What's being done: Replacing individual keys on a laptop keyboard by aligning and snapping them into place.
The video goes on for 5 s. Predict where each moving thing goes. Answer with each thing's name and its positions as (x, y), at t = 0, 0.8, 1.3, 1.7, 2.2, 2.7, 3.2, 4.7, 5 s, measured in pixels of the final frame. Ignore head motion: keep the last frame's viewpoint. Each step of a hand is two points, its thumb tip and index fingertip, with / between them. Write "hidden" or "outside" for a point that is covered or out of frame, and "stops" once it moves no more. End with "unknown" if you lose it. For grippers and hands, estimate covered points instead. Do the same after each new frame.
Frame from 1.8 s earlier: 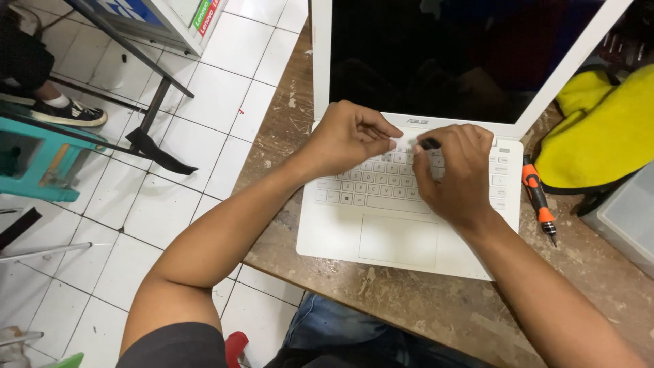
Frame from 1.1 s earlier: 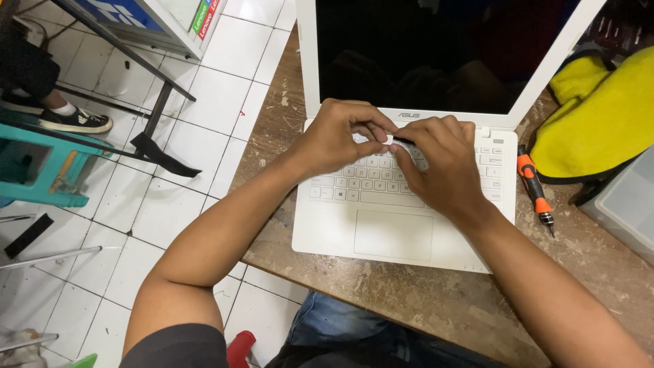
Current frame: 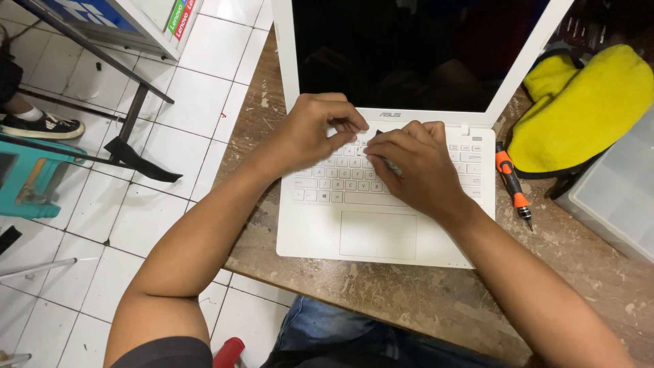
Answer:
small black brush: (379, 133) (383, 136) (382, 134) (383, 135) (386, 137) (389, 139) (384, 134) (392, 136) (395, 142)
left hand: (354, 137)/(363, 130) (345, 144)/(352, 138) (348, 150)/(353, 149) (347, 145)/(355, 145) (344, 147)/(353, 143) (344, 143)/(353, 146) (342, 156)/(350, 141) (352, 156)/(351, 146) (353, 156)/(348, 150)
right hand: (372, 154)/(369, 155) (378, 162)/(365, 158) (379, 161)/(366, 158) (378, 161)/(366, 159) (374, 166)/(364, 162) (376, 173)/(364, 161) (385, 164)/(372, 149) (388, 157)/(385, 140) (391, 155)/(393, 131)

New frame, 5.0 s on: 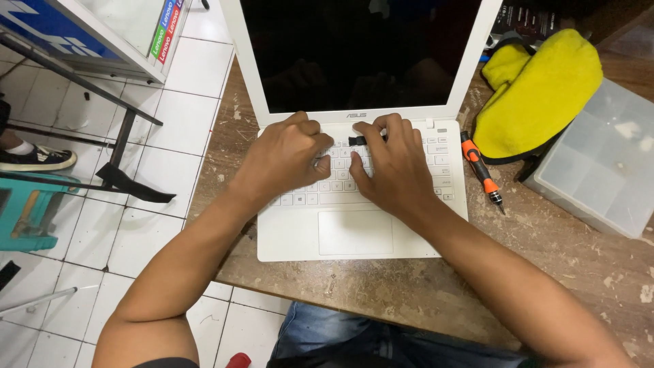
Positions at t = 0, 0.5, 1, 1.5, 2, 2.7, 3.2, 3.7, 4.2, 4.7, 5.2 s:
small black brush: (362, 141) (364, 140) (344, 141) (323, 147) (331, 143) (354, 133) (357, 137) (361, 135) (365, 125) (344, 122) (348, 122)
white keycap: (332, 151) (330, 152) (325, 118) (316, 106) (318, 112) (339, 131) (341, 138) (342, 137) (323, 125) (321, 144) (321, 152)
left hand: (323, 158)/(319, 153) (318, 151)/(320, 154) (319, 116)/(333, 112) (313, 106)/(320, 99) (312, 114)/(321, 107) (334, 141)/(342, 119) (342, 148)/(347, 127) (341, 147)/(345, 124) (324, 137)/(326, 108) (314, 154)/(328, 117) (304, 160)/(321, 122)
right hand: (359, 154)/(358, 131) (363, 149)/(365, 130) (351, 146)/(346, 141) (322, 153)/(322, 154) (327, 146)/(327, 149) (345, 133)/(355, 142) (350, 135)/(364, 149) (355, 134)/(366, 150) (359, 129)/(362, 133) (337, 147)/(327, 143) (339, 155)/(331, 155)

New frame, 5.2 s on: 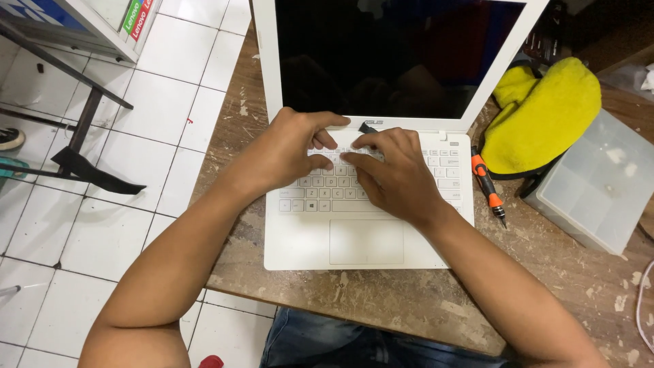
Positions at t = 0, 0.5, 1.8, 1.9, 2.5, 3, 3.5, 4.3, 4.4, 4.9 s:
small black brush: (369, 130) (372, 134) (377, 134) (377, 134) (377, 135) (376, 135) (374, 134) (327, 150) (324, 153) (318, 160)
white keycap: (327, 159) (327, 159) (327, 159) (327, 159) (327, 159) (332, 158) (316, 142) (322, 112) stops
left hand: (322, 166)/(343, 127) (316, 153)/(331, 130) (316, 167)/(321, 153) (320, 166)/(323, 153) (321, 167)/(318, 160) (318, 164)/(310, 169) (329, 142)/(325, 143) (321, 104)/(333, 106) stops
right hand: (358, 162)/(348, 162) (351, 173)/(338, 171) (359, 182)/(338, 168) (359, 181)/(338, 168) (361, 181)/(337, 169) (360, 180)/(338, 170) (380, 149)/(376, 134) (320, 160)/(314, 153) (316, 162)/(311, 155) (320, 160)/(320, 162)

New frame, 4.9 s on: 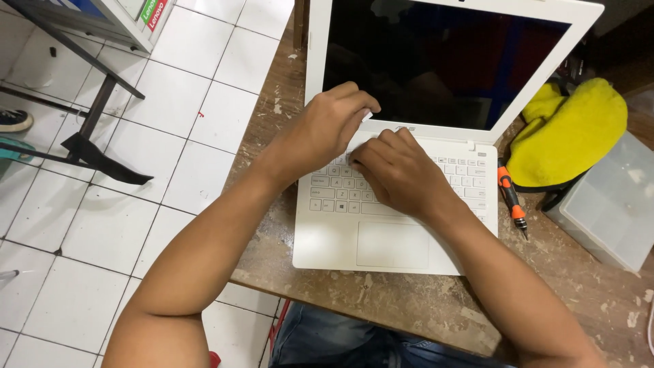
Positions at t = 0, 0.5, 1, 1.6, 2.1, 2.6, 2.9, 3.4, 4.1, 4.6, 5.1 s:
small black brush: (353, 162) (378, 150) (400, 132) (396, 138) (398, 139) (397, 139) (397, 141) (405, 137) (410, 131) (400, 151) (398, 162)
white keycap: (367, 117) (369, 126) (382, 138) (384, 139) (385, 143) (384, 139) (386, 137) (389, 133) (385, 135) (383, 136) (367, 154)
left hand: (365, 109)/(375, 113) (365, 122)/(375, 125) (373, 140)/(388, 131) (378, 153)/(387, 134) (380, 155)/(388, 138) (380, 155)/(389, 133) (378, 150)/(394, 123) (382, 147)/(393, 125) (378, 148)/(386, 132) (365, 145)/(388, 109) (352, 140)/(391, 118)
right hand: (355, 162)/(355, 163) (365, 149)/(363, 148) (388, 129)/(391, 127) (382, 139)/(386, 136) (383, 139)/(386, 135) (383, 139)/(388, 136) (383, 139)/(388, 138) (389, 135)/(393, 134) (398, 134)/(395, 118) (381, 143)/(380, 137) (368, 156)/(367, 154)

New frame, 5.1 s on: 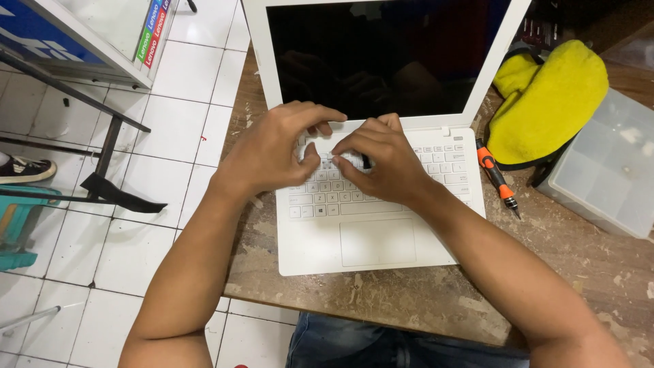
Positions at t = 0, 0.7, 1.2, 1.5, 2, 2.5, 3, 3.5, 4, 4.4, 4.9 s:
small black brush: (366, 160) (356, 134) (356, 132) (356, 133) (356, 133) (357, 136) (358, 138) (358, 138) (361, 141) (360, 141) (359, 135)
left hand: (312, 146)/(344, 119) (300, 142)/(315, 138) (298, 144)/(310, 145) (299, 159)/(307, 155) (302, 173)/(302, 159) (308, 174)/(304, 157) (307, 172)/(304, 155) (308, 171)/(307, 157) (316, 172)/(308, 161) (315, 169)/(309, 163) (306, 155)/(312, 156)
right hand: (336, 159)/(333, 157) (342, 168)/(336, 171) (344, 174)/(331, 173) (345, 174)/(332, 172) (347, 175)/(332, 174) (354, 182)/(334, 174) (352, 179)/(332, 172) (351, 179)/(332, 170) (353, 183)/(331, 171) (352, 183)/(329, 170) (360, 159)/(356, 147)

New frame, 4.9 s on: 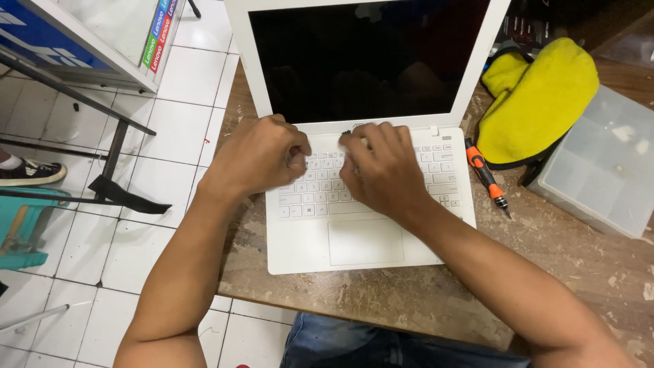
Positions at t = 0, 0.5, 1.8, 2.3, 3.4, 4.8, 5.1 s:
small black brush: (345, 136) (333, 148) (300, 166) (296, 165) (342, 133) (351, 150) (343, 150)
white keycap: (305, 159) (303, 129) (303, 118) (305, 114) (327, 136) (319, 137) (323, 145)
left hand: (294, 156)/(299, 158) (295, 127)/(309, 121) (295, 114)/(309, 108) (303, 114)/(313, 108) (322, 135)/(332, 123) (314, 142)/(324, 119) (317, 149)/(328, 121)
right hand: (348, 160)/(342, 148) (340, 151)/(340, 147) (300, 170)/(300, 171) (300, 165)/(303, 170) (338, 137)/(345, 135) (338, 142)/(332, 131) (327, 148)/(319, 138)

